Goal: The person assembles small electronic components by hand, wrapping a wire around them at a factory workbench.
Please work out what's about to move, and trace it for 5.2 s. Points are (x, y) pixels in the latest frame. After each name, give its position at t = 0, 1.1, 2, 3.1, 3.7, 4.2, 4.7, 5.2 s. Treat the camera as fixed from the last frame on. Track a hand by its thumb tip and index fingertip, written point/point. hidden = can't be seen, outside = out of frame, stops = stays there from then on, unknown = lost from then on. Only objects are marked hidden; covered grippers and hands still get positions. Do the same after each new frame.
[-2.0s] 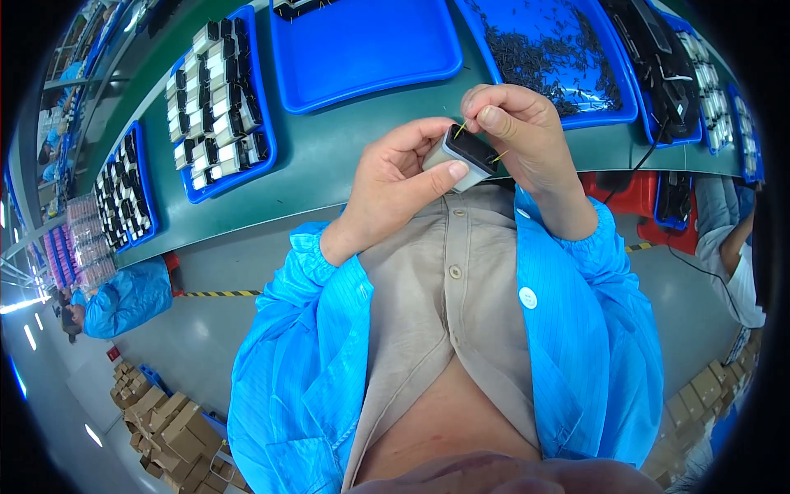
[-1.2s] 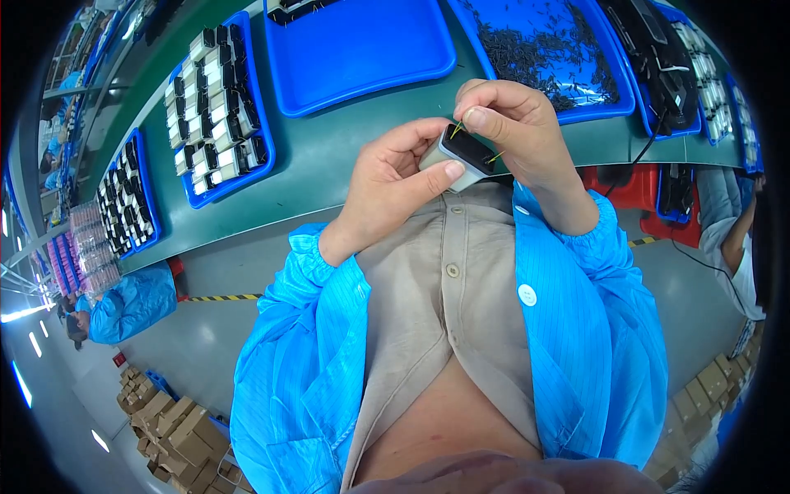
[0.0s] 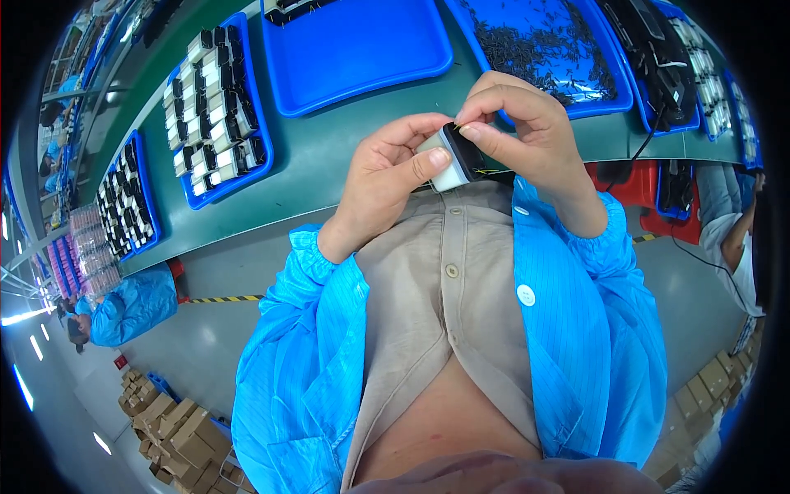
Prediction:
white and black component with yellow wires: (448, 158) (437, 167) (270, 113) hidden hidden hidden hidden hidden
white and black component with yellow wires: hidden hidden hidden hidden (274, 11) (270, 12) (289, 49) (375, 134)
left hand: (445, 154)/(453, 120) (444, 169)/(454, 134) (278, 117)/(260, 94) (253, 11)/outside (258, 17)/(277, 0) (256, 10)/outside (277, 59)/(277, 40) (392, 148)/(374, 109)
right hand: (468, 132)/(464, 121) (468, 159)/(473, 148) (521, 84)/(522, 75) (525, 63)/(518, 56) (518, 64)/(515, 58) (517, 66)/(514, 61) (523, 61)/(519, 54) (447, 130)/(446, 123)

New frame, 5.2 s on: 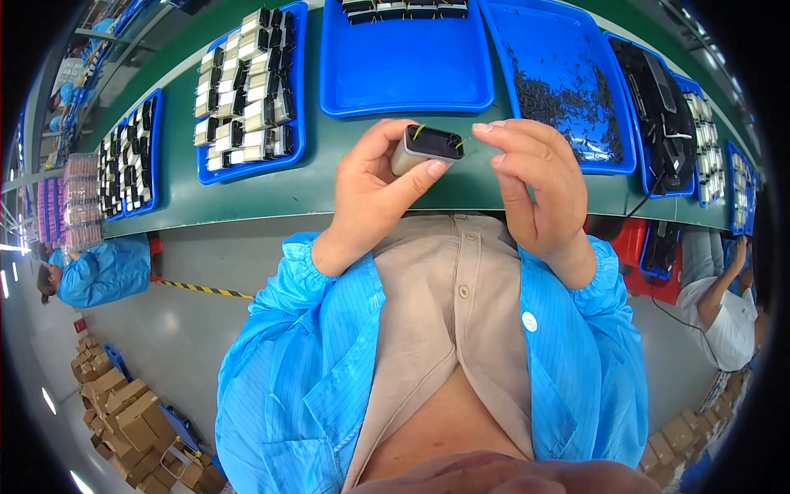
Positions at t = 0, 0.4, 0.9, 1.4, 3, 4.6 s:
white and black component with yellow wires: (426, 149) (426, 148) (433, 149) (439, 159) hidden (449, 165)
right hand: (497, 160)/(501, 154) (489, 163)/(493, 156) (491, 153)/(497, 145) (503, 140)/(492, 128) (504, 143)/(491, 134) (494, 152)/(486, 145)

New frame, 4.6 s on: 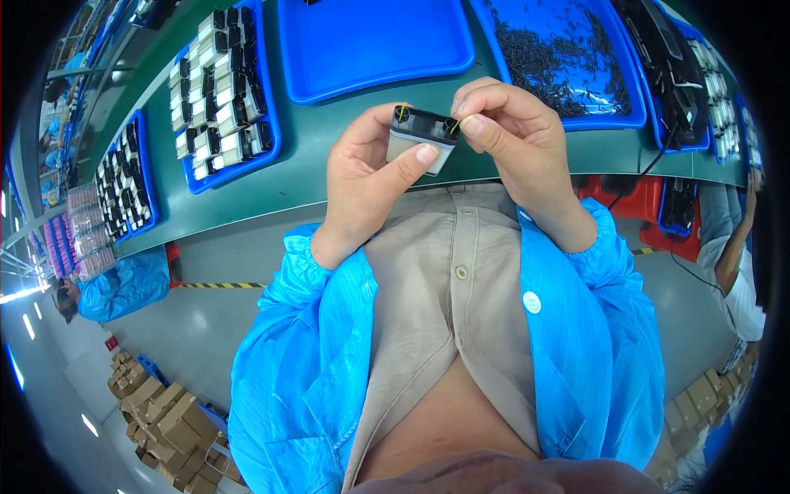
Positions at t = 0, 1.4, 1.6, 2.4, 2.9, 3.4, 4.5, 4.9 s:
right hand: (471, 118)/(461, 111) (562, 65)/(553, 68) (543, 64)/(534, 67) (514, 87)/(502, 65) (490, 110)/(479, 90) (485, 114)/(481, 97) (482, 126)/(470, 112) (479, 125)/(471, 117)

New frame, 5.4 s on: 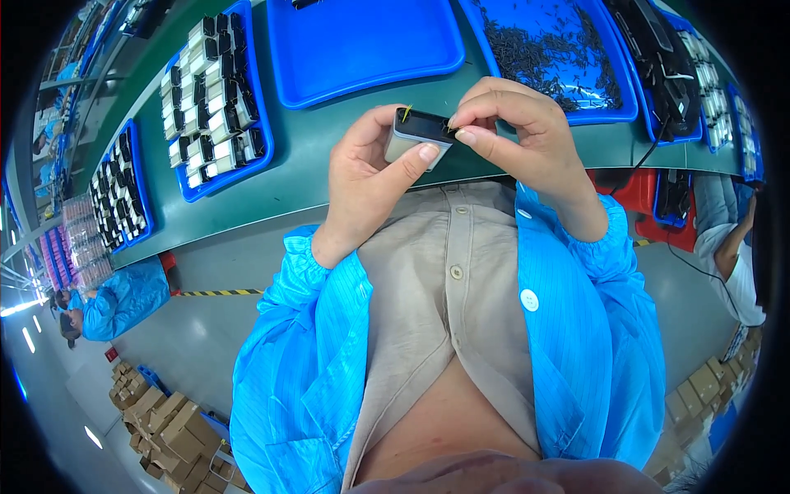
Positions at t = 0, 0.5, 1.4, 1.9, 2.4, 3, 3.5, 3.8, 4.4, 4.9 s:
white and black component with yellow wires: (418, 137) (419, 139) (419, 132) (424, 131) (425, 126) (431, 132) (426, 143) (425, 143) (425, 137) (456, 169)
left hand: (432, 152)/(423, 115) (423, 147)/(414, 116) (431, 146)/(419, 112) (432, 143)/(422, 111) (434, 139)/(428, 109) (440, 149)/(427, 113) (440, 157)/(422, 126) (440, 157)/(421, 127) (439, 153)/(423, 120) (449, 175)/(455, 128)
right hand: (466, 133)/(462, 126) (453, 140)/(460, 132) (526, 83)/(527, 75) (527, 76)/(528, 70) (544, 64)/(537, 56) (493, 106)/(491, 99) (474, 124)/(465, 116) (472, 131)/(464, 121) (476, 129)/(467, 117) (484, 116)/(471, 105)

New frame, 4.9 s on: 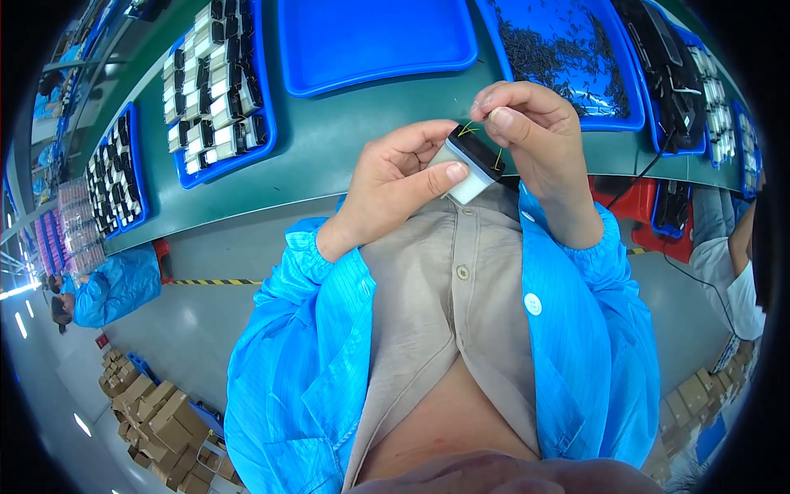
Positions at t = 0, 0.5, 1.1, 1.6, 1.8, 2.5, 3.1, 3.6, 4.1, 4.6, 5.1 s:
white and black component with yellow wires: (465, 165) (466, 168) (466, 170) (467, 172) (464, 169) (461, 168) (452, 175) (415, 159) (209, 110) (189, 70) hidden
left hand: (459, 171)/(466, 125) (461, 173)/(467, 130) (464, 176)/(470, 132) (465, 177)/(474, 133) (459, 172)/(475, 132) (457, 165)/(460, 126) (456, 172)/(466, 143) (421, 161)/(421, 122) (217, 105)/(203, 93) (199, 60)/(191, 55) outside
right hand: (498, 114)/(485, 102) (492, 120)/(479, 112) (492, 125)/(478, 113) (484, 130)/(473, 121) (482, 136)/(471, 127) (480, 138)/(479, 131) (481, 160)/(483, 148) (522, 79)/(524, 68) (536, 85)/(535, 77) (546, 72)/(542, 66) (542, 71)/(539, 67)

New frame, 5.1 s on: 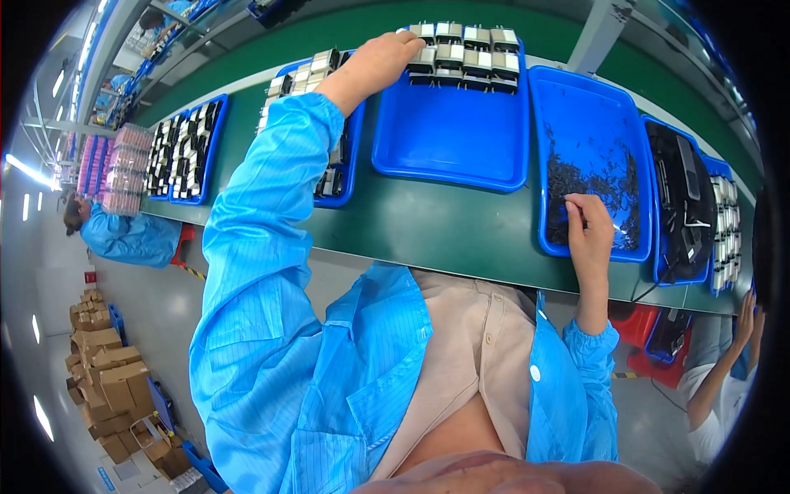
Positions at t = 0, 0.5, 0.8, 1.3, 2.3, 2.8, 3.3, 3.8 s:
white and black component with yellow wires: (421, 59) (421, 66) (418, 90) (445, 205) (461, 238) stops
left hand: (401, 52)/(422, 40) (407, 72)/(431, 53) (424, 113)/(416, 72) (449, 217)/(453, 189) (470, 257)/(473, 228) (471, 251)/(467, 222) stops
right hand: (574, 205)/(573, 201) (574, 207)/(572, 203) (571, 209)/(572, 206) (558, 207)/(558, 202) (510, 239)/(509, 230) (513, 238)/(508, 228) (509, 239)/(503, 229) (502, 239)/(499, 229)

